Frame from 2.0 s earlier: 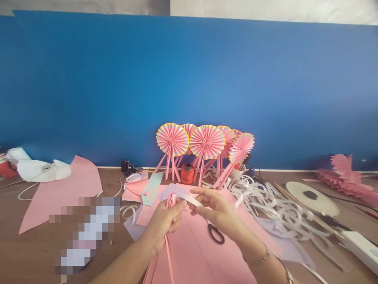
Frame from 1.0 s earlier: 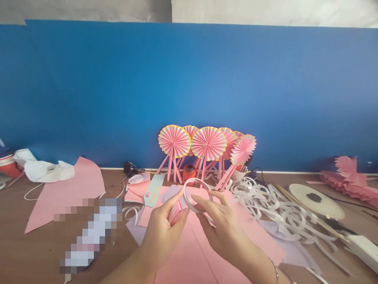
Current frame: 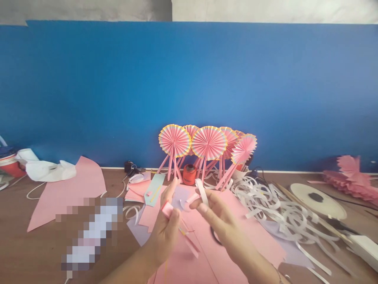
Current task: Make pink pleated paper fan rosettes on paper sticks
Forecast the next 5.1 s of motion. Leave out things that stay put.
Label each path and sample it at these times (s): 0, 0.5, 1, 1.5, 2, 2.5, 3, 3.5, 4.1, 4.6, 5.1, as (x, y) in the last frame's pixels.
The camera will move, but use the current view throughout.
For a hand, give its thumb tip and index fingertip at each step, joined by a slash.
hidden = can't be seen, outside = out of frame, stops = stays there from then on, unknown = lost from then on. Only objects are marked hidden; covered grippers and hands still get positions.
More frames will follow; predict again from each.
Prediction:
folded pink pleated fan with paper sticks: (175, 219) (185, 220) (190, 212) (197, 205) (196, 206) (196, 206) (196, 207) (196, 206) (197, 206) (185, 196) (183, 197)
thin white tape roll: (202, 193) (194, 204) (200, 200) (206, 195) (204, 197) (204, 196) (204, 197) (204, 197) (206, 195) (200, 201) (197, 198)
left hand: (176, 205)/(176, 182) (183, 207)/(189, 188) (183, 197)/(179, 210) (160, 206)/(152, 194) (125, 200)/(121, 190) (117, 209)/(113, 187) (115, 213)/(115, 190) (112, 215)/(118, 188) (193, 199)/(193, 196) (186, 195)/(188, 194) (188, 195)/(191, 188)
right hand: (199, 202)/(194, 200) (185, 230)/(186, 207) (191, 222)/(190, 199) (197, 208)/(197, 191) (196, 210)/(196, 192) (196, 210)/(196, 193) (196, 213)/(195, 194) (196, 213)/(196, 194) (197, 211)/(197, 194) (201, 208)/(197, 214) (197, 207)/(190, 207)

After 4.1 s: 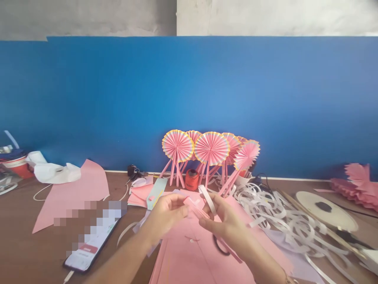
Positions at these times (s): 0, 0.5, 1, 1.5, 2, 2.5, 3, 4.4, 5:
folded pink pleated fan with paper sticks: (199, 212) (187, 202) (185, 203) (191, 202) (195, 208) (181, 199) (190, 208) (191, 208) (189, 201)
thin white tape roll: (208, 201) (203, 207) (199, 204) (206, 197) (211, 199) (209, 217) (207, 239) (210, 237) (216, 236)
left hand: (195, 205)/(196, 201) (188, 201)/(190, 199) (191, 200)/(194, 194) (185, 210)/(198, 194) (187, 209)/(197, 200) (180, 200)/(183, 190) (191, 210)/(195, 201) (191, 209)/(195, 206) (183, 201)/(186, 197)
right hand: (199, 217)/(199, 199) (203, 214)/(199, 221) (200, 213)/(193, 212) (205, 211)/(202, 220) (211, 207)/(205, 213) (209, 220)/(209, 230) (197, 209)/(198, 219) (197, 214)/(195, 220) (204, 212)/(206, 208)

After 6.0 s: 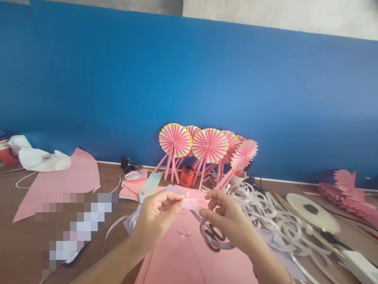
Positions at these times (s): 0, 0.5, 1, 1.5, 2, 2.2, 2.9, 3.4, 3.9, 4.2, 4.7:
folded pink pleated fan with paper sticks: (193, 202) (191, 212) (185, 224) (184, 221) (183, 216) (171, 205) (156, 202) (144, 198) (142, 211) stops
thin white tape roll: (217, 232) (219, 241) (211, 239) (204, 237) (200, 226) hidden hidden hidden hidden hidden hidden
black-handled scissors: (211, 232) (211, 232) (211, 232) (211, 232) (211, 232) (211, 232) (211, 232) (216, 227) (256, 214) hidden hidden
left hand: (185, 202)/(185, 201) (187, 207)/(187, 189) (191, 225)/(185, 232) (188, 223)/(186, 231) (190, 217)/(186, 230) (180, 198)/(177, 211) (158, 204)/(159, 204) (147, 209)/(152, 191) outside/(213, 273) outside/(208, 281) (184, 189)/(182, 191)
right hand: (201, 209)/(205, 200) (198, 221)/(199, 218) (189, 232)/(192, 219) (198, 228)/(190, 218) (196, 221)/(190, 213) (206, 213)/(203, 205) (248, 203)/(238, 198) (223, 230)/(217, 228) (252, 211)/(244, 209) (233, 209)/(228, 208) (223, 177)/(215, 169)

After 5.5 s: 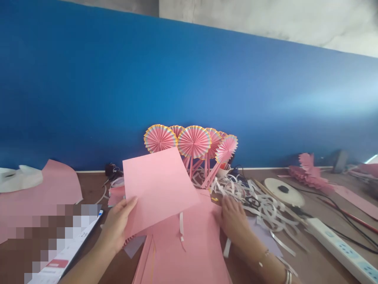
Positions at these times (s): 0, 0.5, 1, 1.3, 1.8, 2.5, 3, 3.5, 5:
square pink paper sheet: (159, 189) (178, 205) (173, 201) (172, 202) (175, 202) (177, 200) (180, 199) stops
left hand: (141, 197)/(142, 195) (161, 210)/(164, 210) (157, 204)/(159, 203) (158, 204)/(158, 209) (162, 205)/(162, 208) (170, 235)/(171, 240) (164, 230)/(165, 237) (164, 228)/(161, 237) (158, 245)/(169, 238)
right hand: (216, 211)/(216, 201) (197, 236)/(191, 221) (218, 216)/(214, 211) (199, 233)/(191, 216) (195, 232)/(188, 219) (193, 230)/(190, 236) (200, 226)/(198, 232) (200, 225)/(201, 231) (201, 227)/(197, 235)

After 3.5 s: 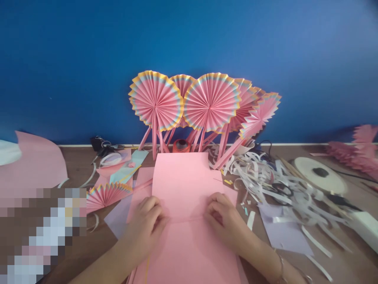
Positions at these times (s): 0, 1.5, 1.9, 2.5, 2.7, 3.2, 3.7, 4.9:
left hand: (165, 216)/(161, 226) (158, 233)/(172, 224) (164, 242)/(177, 222) (153, 244)/(161, 226) (147, 242)/(163, 224) (162, 229)/(165, 235) (168, 227)/(171, 232) (166, 216)/(173, 218)
right hand: (209, 213)/(211, 222) (212, 220)/(206, 225) (188, 249)/(178, 225) (221, 240)/(213, 214) (228, 223)/(218, 209) (200, 222)/(203, 230) (201, 219)/(200, 226) (209, 209)/(203, 209)

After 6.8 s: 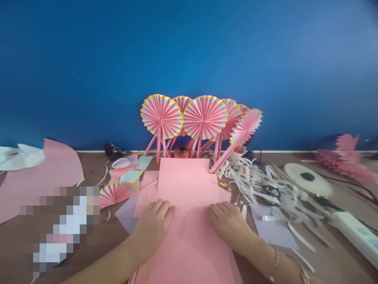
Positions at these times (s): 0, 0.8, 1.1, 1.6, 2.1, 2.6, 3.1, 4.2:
left hand: (165, 218)/(170, 216) (170, 210)/(175, 217) (170, 210)/(174, 215) (174, 221)/(180, 215) (153, 228)/(166, 214) (160, 217)/(166, 220) (167, 208)/(170, 214) (158, 219)/(169, 212)
right hand: (218, 214)/(214, 222) (202, 209)/(198, 214) (201, 208)/(198, 213) (198, 220)/(191, 215) (217, 223)/(202, 214) (209, 215)/(206, 219) (208, 209)/(203, 214) (205, 218)/(203, 224)

